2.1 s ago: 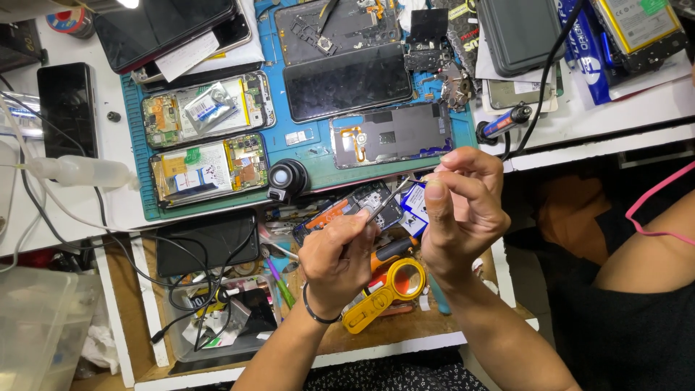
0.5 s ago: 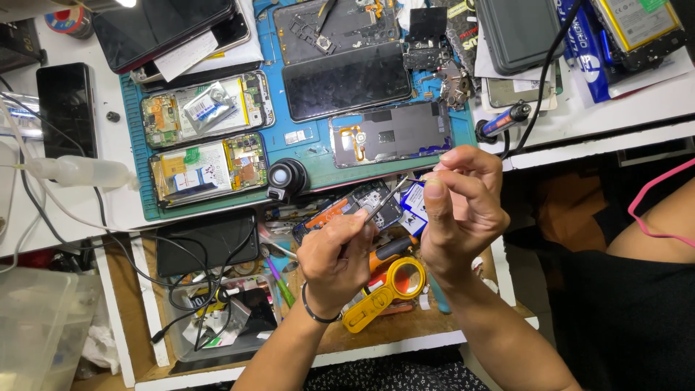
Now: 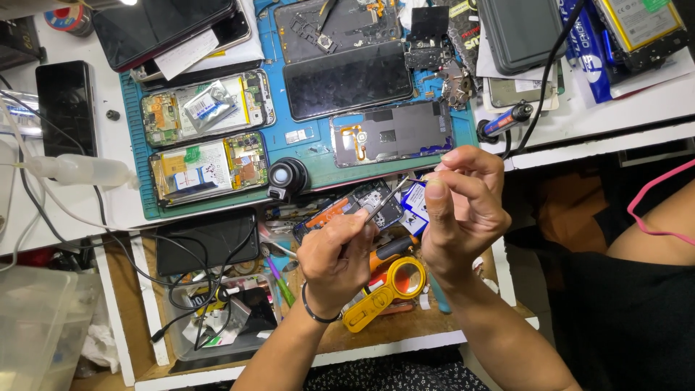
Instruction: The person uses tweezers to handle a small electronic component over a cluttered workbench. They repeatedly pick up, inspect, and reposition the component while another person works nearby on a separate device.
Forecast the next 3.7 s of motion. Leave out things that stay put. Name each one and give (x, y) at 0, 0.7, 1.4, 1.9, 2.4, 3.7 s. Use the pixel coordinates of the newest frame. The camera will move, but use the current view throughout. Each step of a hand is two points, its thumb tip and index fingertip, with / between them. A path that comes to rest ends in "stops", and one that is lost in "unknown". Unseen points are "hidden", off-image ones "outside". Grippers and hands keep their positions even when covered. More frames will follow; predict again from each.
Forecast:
small dark flex-cable component: (419, 180) (419, 181) (418, 181) (418, 180) (416, 180) (427, 153)
right hand: (430, 183)/(428, 179) (430, 183)/(427, 179) (430, 183)/(428, 179) (430, 182)/(425, 179) (426, 181)/(423, 180) (445, 153)/(438, 149)

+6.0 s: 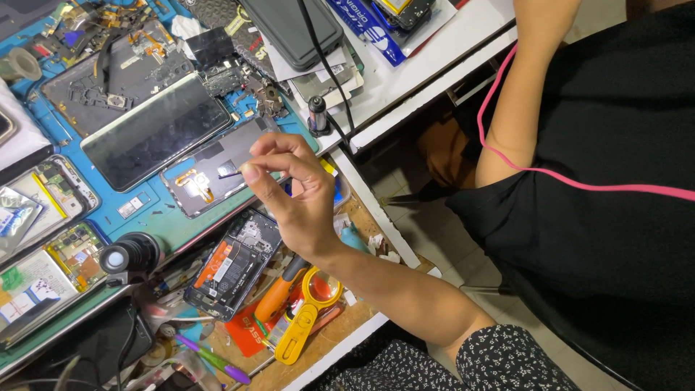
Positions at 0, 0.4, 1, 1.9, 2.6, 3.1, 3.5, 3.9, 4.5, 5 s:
metal tweezers: hidden hidden (97, 375) outside (115, 385) (115, 382) (113, 384) (115, 386) outside (295, 92)
small dark flex-cable component: (230, 174) (245, 175) (219, 208) (210, 221) (212, 230) (209, 234) (213, 232) (213, 233) (333, 139) hidden
right hand: (246, 170)/(242, 165) (252, 172)/(251, 167) (235, 208)/(239, 207) (223, 218)/(232, 213) (215, 233)/(225, 220) (216, 237)/(222, 226) (218, 234)/(224, 225) (219, 235)/(224, 226) (339, 150)/(341, 150) (310, 153)/(309, 155)

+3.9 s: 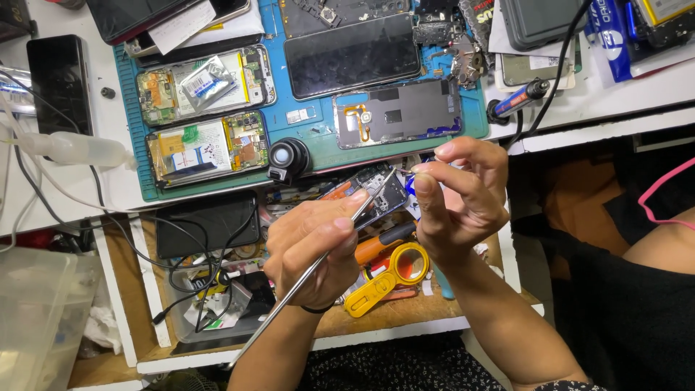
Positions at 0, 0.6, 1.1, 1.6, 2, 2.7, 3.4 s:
metal tweezers: (315, 266) (303, 267) (667, 61) outside (652, 21) (680, 33) (689, 28)
small dark flex-cable component: (406, 172) (611, 129) hidden hidden hidden hidden hidden
left hand: (357, 242)/(351, 226) (356, 221)/(359, 215) (643, 77)/(615, 84) outside/(575, 37) (643, 44)/(604, 68) (644, 56)/(598, 62) (643, 54)/(598, 53)
right hand: (417, 175)/(416, 169) (623, 143)/(602, 145) (519, 134)/(515, 135) (499, 124)/(492, 126) stops

